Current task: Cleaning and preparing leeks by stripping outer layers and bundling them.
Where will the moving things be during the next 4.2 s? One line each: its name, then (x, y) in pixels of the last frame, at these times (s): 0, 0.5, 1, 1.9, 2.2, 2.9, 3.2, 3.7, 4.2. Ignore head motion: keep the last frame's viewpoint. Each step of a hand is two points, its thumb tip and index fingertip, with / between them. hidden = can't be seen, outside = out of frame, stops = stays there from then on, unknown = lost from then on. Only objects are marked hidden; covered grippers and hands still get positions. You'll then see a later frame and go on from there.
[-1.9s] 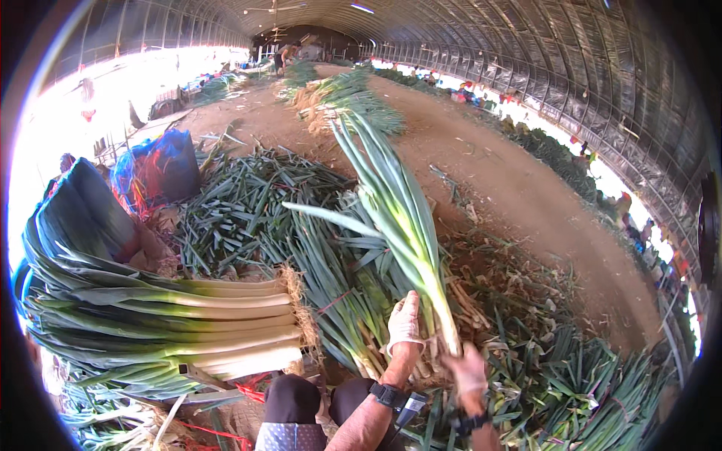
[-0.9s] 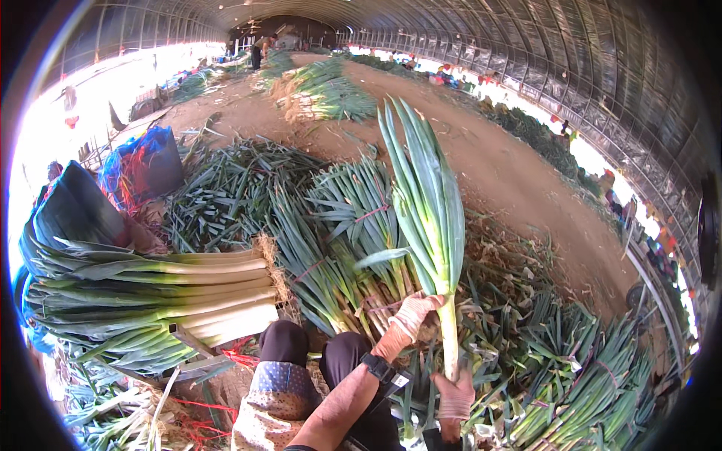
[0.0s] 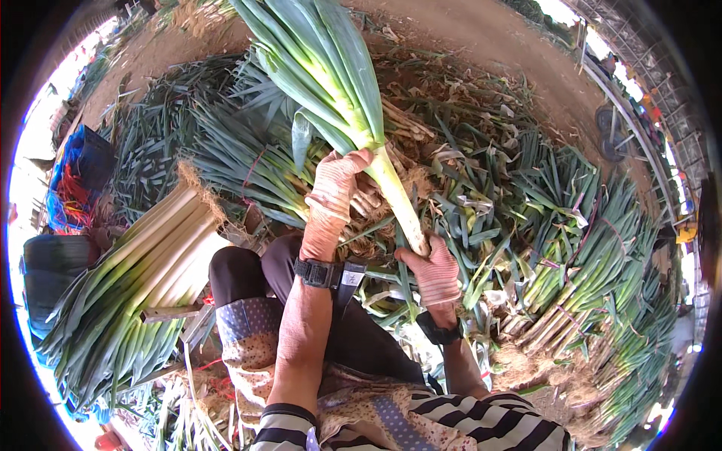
large leek with white stalk and green leaves: (365, 133) (355, 128) (366, 110) (368, 128) (368, 136) (330, 130) (359, 138) (368, 136) (373, 150)
left hand: (365, 150)/(364, 151) (384, 185)/(391, 177) (361, 151)/(366, 145) (375, 161)/(366, 141) (369, 157)/(363, 143) (339, 163)/(339, 154) (372, 171)/(363, 155) (372, 162)/(381, 169) (325, 129)/(379, 127)
right hand: (400, 253)/(421, 231) (407, 261)/(404, 248) (402, 258)/(409, 250) (401, 258)/(412, 253) (398, 263)/(416, 253) (391, 264)/(406, 254) (404, 266)/(425, 254) (419, 277)/(412, 272) (412, 289)/(419, 277)

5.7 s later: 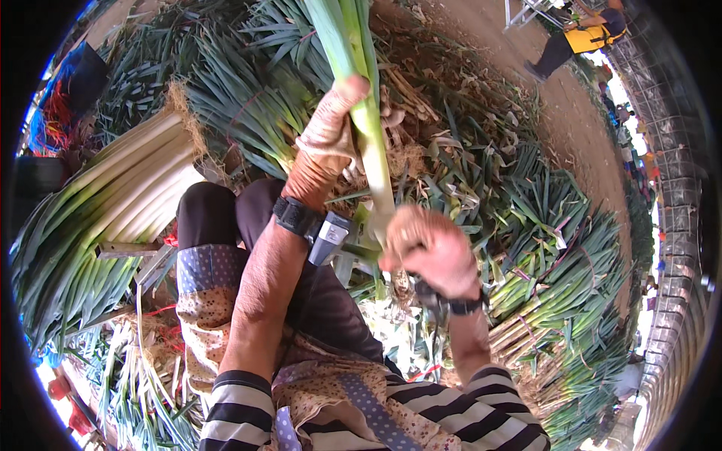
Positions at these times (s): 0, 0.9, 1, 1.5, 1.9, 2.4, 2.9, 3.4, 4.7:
large leek with white stalk and green leaves: (363, 107) (346, 117) (348, 123) (331, 123) (333, 116) (346, 118) (328, 122) (293, 62) (332, 126)
left hand: (359, 80)/(374, 77) (279, 67)/(353, 67) (309, 66)/(364, 75) (264, 70)/(346, 76) (272, 72)/(353, 71) (322, 67)/(358, 69) (253, 55)/(324, 70) (286, 80)/(331, 78) (277, 43)/(323, 38)
right hand: (384, 262)/(401, 255) (409, 222)/(427, 195) (362, 167)/(374, 136) (384, 213)/(400, 180) (355, 238)/(364, 232) (378, 216)/(380, 207) (407, 348)/(410, 341) (369, 275)/(393, 254) (415, 379)/(414, 376)

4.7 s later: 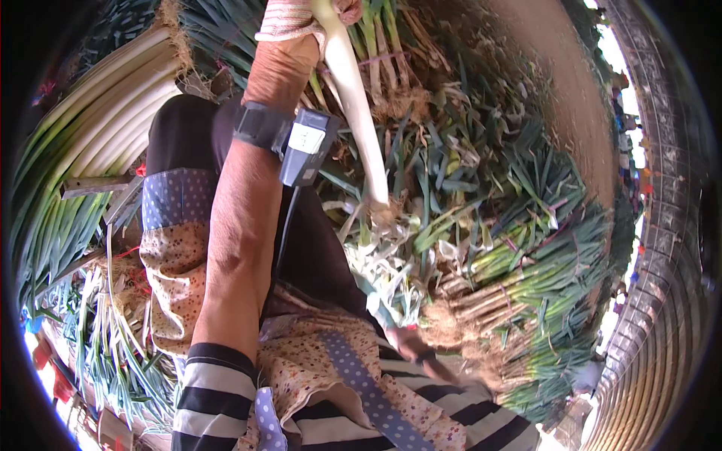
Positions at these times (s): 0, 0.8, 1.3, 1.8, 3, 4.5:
large leek with white stalk and green leaves: (336, 45) (313, 23) outside outside outside outside
right hand: (376, 331)/(374, 328) (386, 214)/(418, 182) (395, 236)/(410, 230) (436, 286)/(424, 274) (444, 276)/(462, 260) (381, 146)/(391, 128)

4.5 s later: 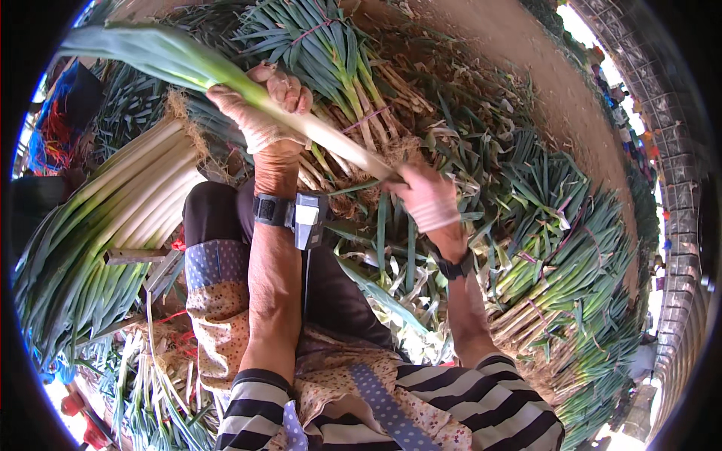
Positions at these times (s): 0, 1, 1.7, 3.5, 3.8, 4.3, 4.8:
large leek with white stalk and green leaves: (250, 92) (228, 106) (233, 87) (272, 69) (291, 84) (267, 88) (273, 111)
left hand: (199, 99)/(268, 76) (194, 108)/(255, 111) (271, 85)/(293, 87) (256, 86)/(306, 69) (281, 96)/(324, 92) (217, 82)/(282, 59) (213, 93)/(274, 69)
right hand: (393, 192)/(398, 175) (422, 250)/(446, 219) (398, 178)/(416, 163) (393, 197)/(396, 185) (400, 206)/(399, 198) (444, 222)/(444, 220) (448, 211)/(457, 197)

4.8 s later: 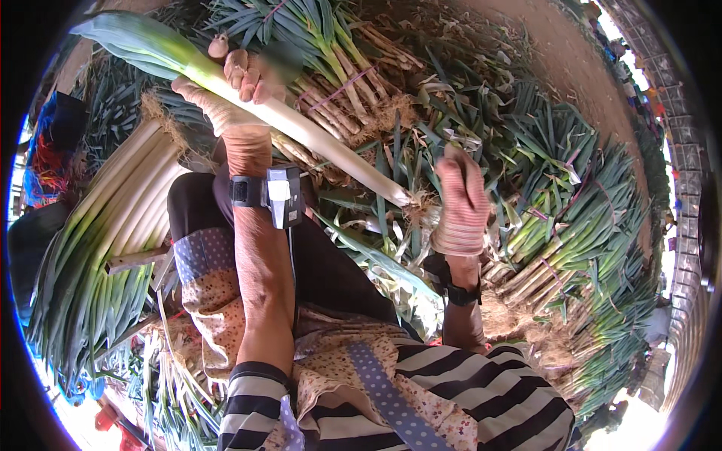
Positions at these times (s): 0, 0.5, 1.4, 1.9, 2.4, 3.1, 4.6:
large leek with white stalk and green leaves: (231, 88) (218, 82) (247, 76) (213, 83) (214, 81) (217, 82) (249, 56)
left hand: (168, 85)/(224, 46) (173, 86)/(232, 55) (180, 70)/(244, 41) (209, 80)/(240, 80) (217, 69)/(237, 73) (218, 71)/(235, 74) (215, 70)/(269, 53)
right hand: (440, 168)/(450, 152) (338, 149)/(350, 128) (404, 199)/(430, 165) (407, 191)/(415, 183) (395, 183)/(410, 164) (411, 193)/(421, 183) (387, 206)/(381, 188)

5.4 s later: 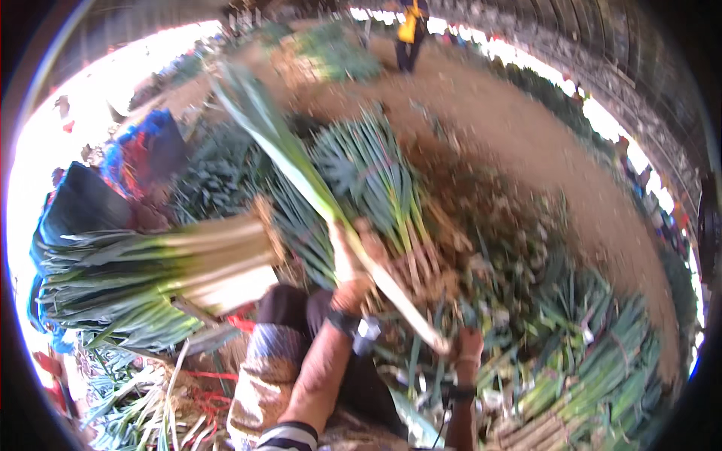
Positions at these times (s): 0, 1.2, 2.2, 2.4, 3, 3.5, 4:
large leek with white stalk and green leaves: (335, 220) (348, 244) (337, 240) (342, 242) (341, 246) (347, 245) (358, 250)
left hand: (332, 221)/(362, 226) (335, 213)/(341, 226) (304, 214)/(336, 208) (307, 215)/(338, 209) (298, 218)/(335, 211) (303, 213)/(347, 208) (311, 211)/(348, 213)
right hand: (462, 327)/(467, 328) (431, 320)/(446, 300) (463, 316)/(479, 302) (438, 300)/(449, 290) (427, 334)/(453, 299) (423, 346)/(437, 313) (489, 328)/(491, 310)

